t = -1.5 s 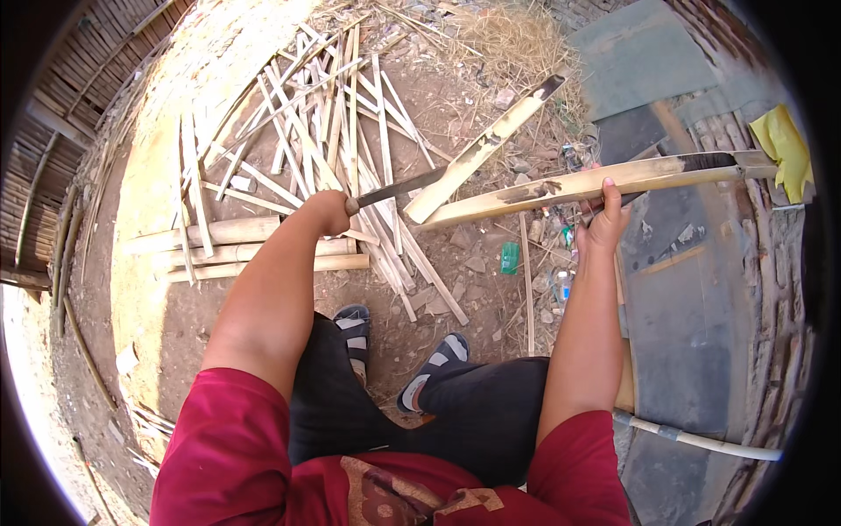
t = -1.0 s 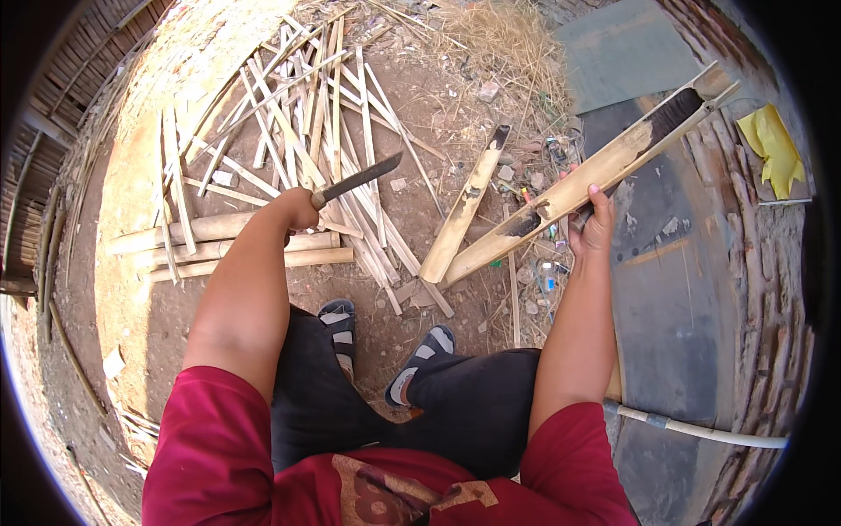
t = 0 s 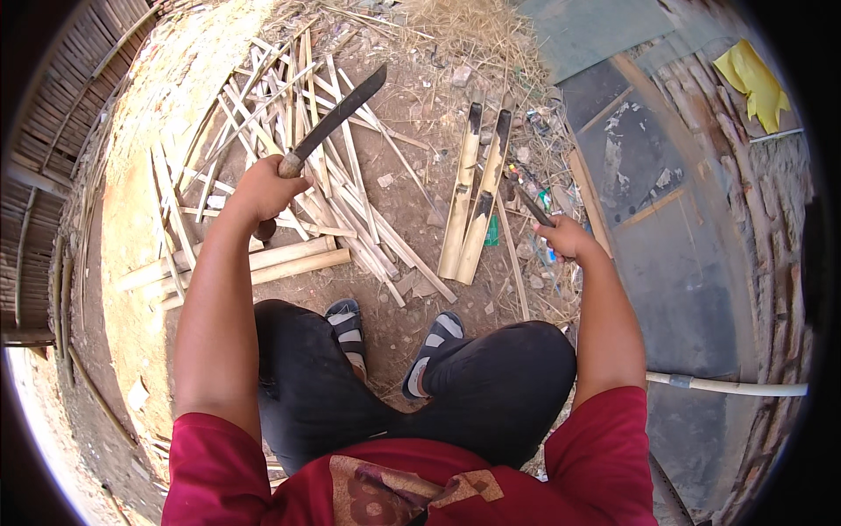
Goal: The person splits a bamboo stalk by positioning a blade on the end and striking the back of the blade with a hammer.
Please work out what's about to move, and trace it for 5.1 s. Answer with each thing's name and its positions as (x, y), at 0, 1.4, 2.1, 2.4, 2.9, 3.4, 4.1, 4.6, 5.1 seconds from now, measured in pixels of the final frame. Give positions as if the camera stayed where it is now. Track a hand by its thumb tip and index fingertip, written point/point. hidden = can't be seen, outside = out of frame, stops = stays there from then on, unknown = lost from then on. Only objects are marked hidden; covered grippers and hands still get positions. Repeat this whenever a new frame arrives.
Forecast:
machete with wooden handle: (323, 129) (303, 155) (316, 156) (311, 159) (316, 156) (317, 155) (319, 157) (323, 162) (324, 163)
dark-handled hammer: (532, 206) (512, 261) (489, 229) (504, 238) (508, 213) (475, 177) (515, 214) (466, 236) (542, 178)
split bamboo half with blackened end and patch: (486, 195) (486, 195) (486, 195) (486, 195) (486, 195) (455, 172) (490, 184) stops
left hand: (305, 182)/(290, 179) (296, 224)/(284, 227) (306, 224)/(294, 225) (303, 225)/(290, 226) (308, 222)/(295, 223) (309, 221)/(297, 222) stops
right hand: (533, 226)/(544, 236) (509, 274)/(509, 279) (502, 243)/(497, 239) (515, 250)/(516, 246) (515, 226)/(515, 217) (484, 202)/(484, 188) (525, 230)/(529, 222) (478, 242)/(477, 230) (546, 196)/(536, 195)

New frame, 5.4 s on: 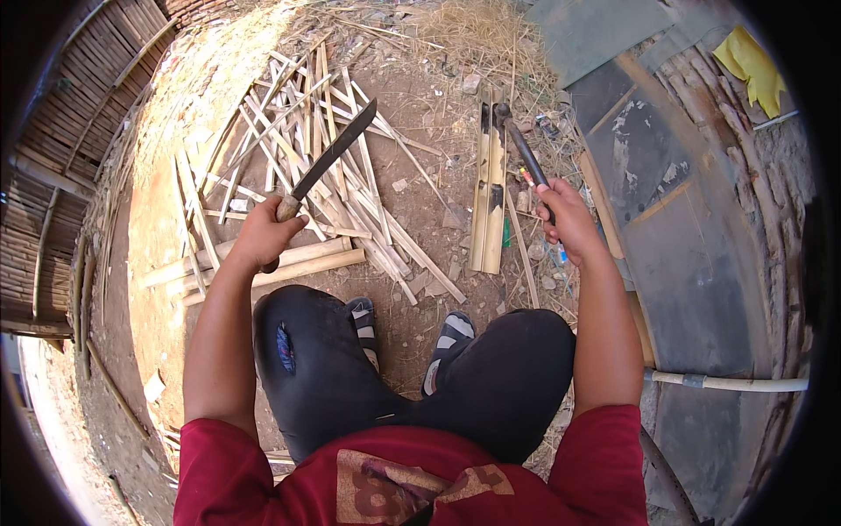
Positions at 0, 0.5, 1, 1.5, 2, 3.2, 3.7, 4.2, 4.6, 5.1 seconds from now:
machete with wooden handle: (319, 168) (318, 153) (438, 162) (528, 156) (567, 165) (556, 157) (574, 166) (578, 177) (540, 162) (395, 176)
dark-handled hammer: (528, 160) (561, 367) (560, 421) hidden hidden hidden hidden hidden hidden hidden
long flat bamboo strip: (281, 146) (281, 146) (281, 146) (281, 146) (281, 146) (281, 146) (281, 150) (268, 154) (245, 167) (242, 171)
thin bamboo strip: (275, 168) (275, 168) (275, 168) (275, 168) (275, 168) (240, 177) (237, 189) stops
left hand: (304, 219)/(292, 214) (272, 223)/(295, 216) (426, 233)/(438, 221) (531, 254)/(535, 217) (293, 290)/(288, 289) (275, 249)/(266, 239) (346, 204)/(333, 186) (292, 200)/(280, 205) (228, 234)/(230, 256) (215, 375)/(215, 392)
right hand: (540, 188)/(536, 194) (555, 385)/(560, 387) (587, 369)/(593, 362) (554, 257)/(522, 235) (545, 217)/(544, 213) (545, 208)/(550, 209) (562, 213)/(565, 218) (564, 225)/(568, 229) (527, 209)/(532, 211) (440, 246)/(453, 218)

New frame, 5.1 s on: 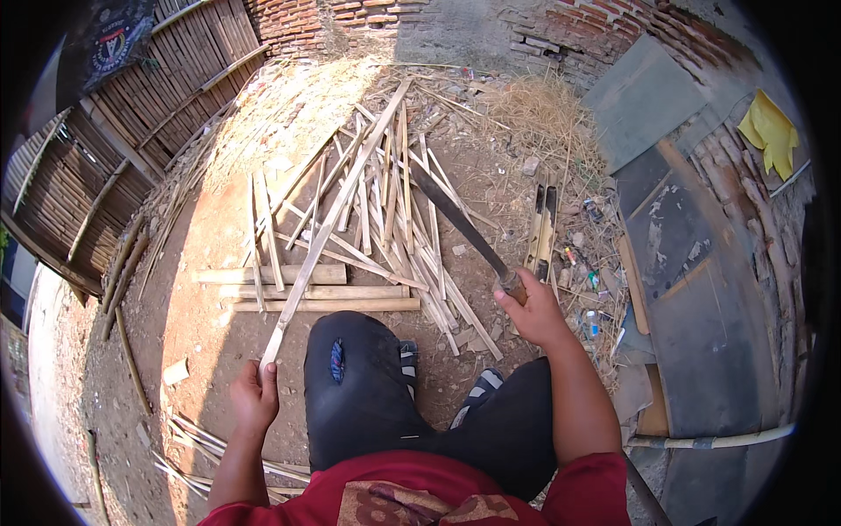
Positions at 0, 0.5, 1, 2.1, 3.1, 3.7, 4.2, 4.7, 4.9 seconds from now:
machete with wooden handle: (470, 234) (466, 244) (437, 269) (422, 307) (486, 244) (498, 240) (474, 263) (458, 264) (449, 287)
long flat bamboo strip: (339, 204) (425, 259) (433, 250) (438, 275) (448, 301) (447, 300) stops
left hand: (271, 365)/(264, 381) (311, 396)/(299, 402) (325, 396)/(312, 404) (315, 416)/(307, 428) (312, 409)/(294, 411) (313, 410)/(295, 411) (311, 407)/(297, 405) stops
right hand: (497, 294)/(510, 275) (495, 298)/(510, 276) (485, 331)/(493, 304) (486, 334)/(491, 312) (516, 304)/(521, 283) (524, 299)/(533, 279) (508, 315)/(510, 288) (501, 319)/(505, 289) (501, 330)/(500, 301)

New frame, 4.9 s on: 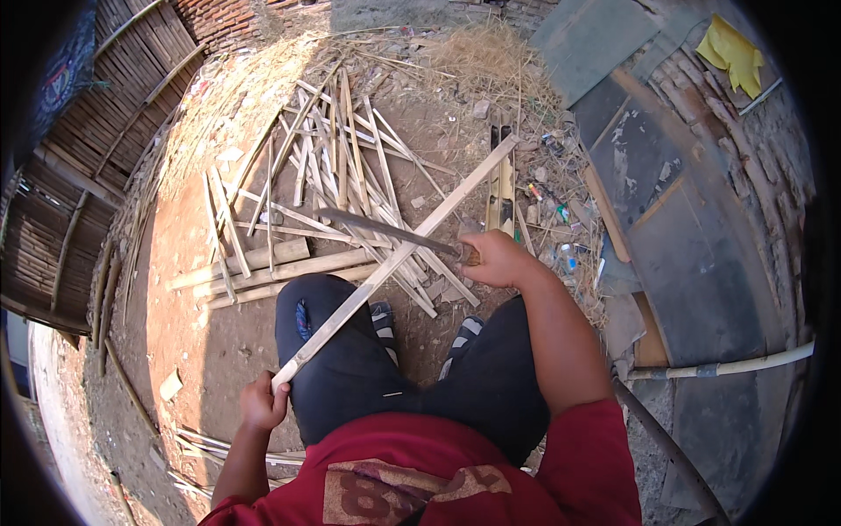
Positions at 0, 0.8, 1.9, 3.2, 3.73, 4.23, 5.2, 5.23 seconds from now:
machete with wooden handle: (401, 235) (372, 282) (382, 261) (377, 232) (358, 266) (365, 284) (362, 276) (348, 316)
long flat bamboo strip: (401, 252) (399, 235) (402, 261) (393, 233) (398, 238) (391, 244) stops
left hand: (287, 384)/(274, 385) (277, 379)/(273, 396) (279, 380)/(265, 386) (286, 381)/(275, 386) (278, 379)/(270, 384) (269, 387)/(270, 385) stops
right hand: (463, 271)/(457, 242) (447, 287)/(445, 265) (455, 274)/(449, 249) (444, 269)/(443, 247) (439, 277)/(439, 259) (439, 283)/(436, 260) (434, 289)/(430, 271) (432, 294)/(427, 277)

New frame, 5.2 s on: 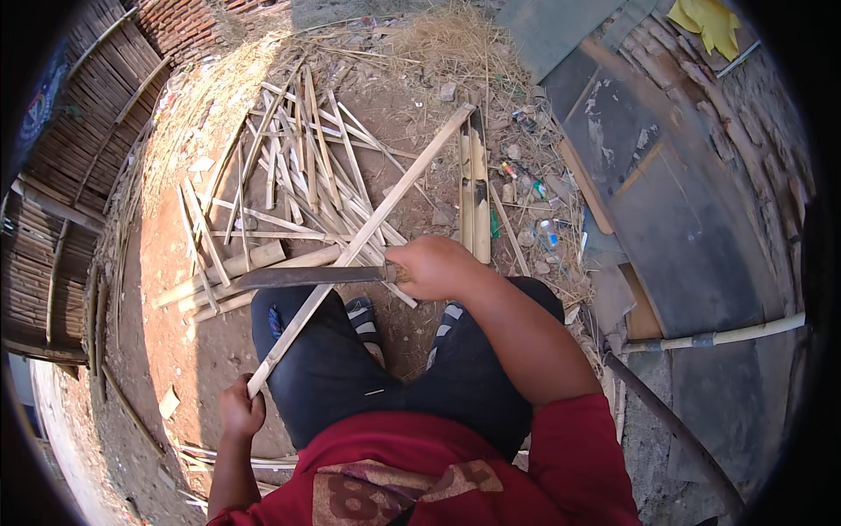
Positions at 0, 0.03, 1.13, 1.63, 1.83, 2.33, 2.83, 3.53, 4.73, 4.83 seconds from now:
machete with wooden handle: (328, 275) (319, 318) (330, 274) (358, 225) (392, 171) (368, 189) (345, 235) (386, 194) (327, 265) (344, 248)
long flat bamboo strip: (361, 238) (357, 237) (357, 241) (362, 241) (364, 241) (358, 230) (351, 221) (358, 239) (352, 233) (357, 238)
right hand: (404, 281)/(398, 263) (402, 286)/(396, 269) (412, 273)/(407, 248) (430, 254)/(428, 230) (440, 226)/(443, 200) (432, 239)/(433, 219) (427, 258)/(419, 226) (444, 239)/(442, 216) (413, 272)/(400, 251) (420, 269)/(407, 249)

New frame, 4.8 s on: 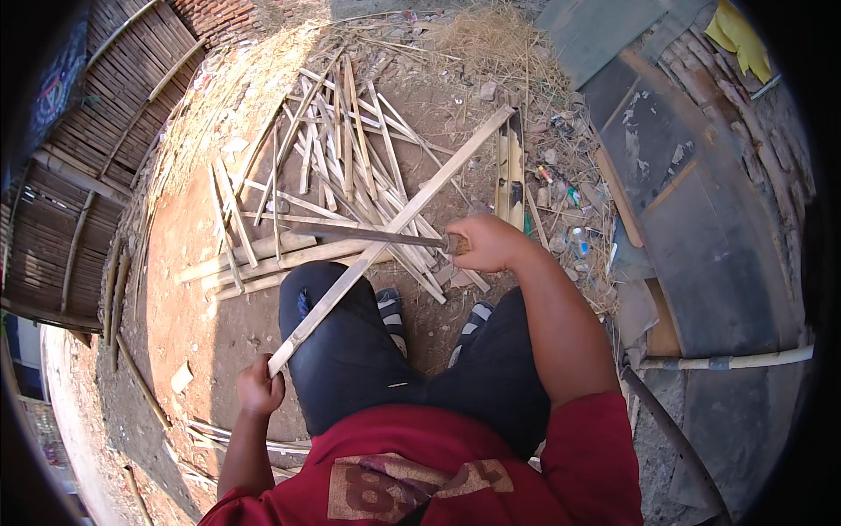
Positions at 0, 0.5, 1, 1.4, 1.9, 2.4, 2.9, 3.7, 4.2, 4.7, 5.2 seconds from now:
machete with wooden handle: (381, 237) (436, 171) (453, 158) (472, 159) (521, 145) (536, 142) (564, 147) (572, 149) (512, 87) (547, 72) (584, 92)
long flat bamboo strip: (393, 229) (387, 241) (382, 236) (349, 273) (179, 430) hidden hidden hidden hidden hidden hidden
round bamboo stalk: (285, 276) (285, 276) (285, 276) (285, 276) (285, 276) (285, 276) (285, 276) (299, 264) (299, 144) (353, 128) (429, 96)
left hand: (272, 373)/(271, 360) (266, 370)/(265, 357) (260, 381)/(260, 370) (257, 415)/(255, 407) (248, 477)/(245, 479) (296, 382)/(277, 373) (344, 276)/(339, 261) (349, 272)/(348, 254) (330, 148)/(331, 125) (387, 127)/(383, 101) (451, 108)/(443, 74)
right hand: (456, 265)/(444, 244) (483, 226)/(484, 197) (488, 216)/(492, 192) (503, 209)/(509, 187) (522, 200)/(532, 180) (531, 197)/(536, 195) (547, 191)/(553, 194) (556, 198)/(562, 200) (513, 152)/(522, 140) (569, 171)/(577, 149) (591, 187)/(590, 171)

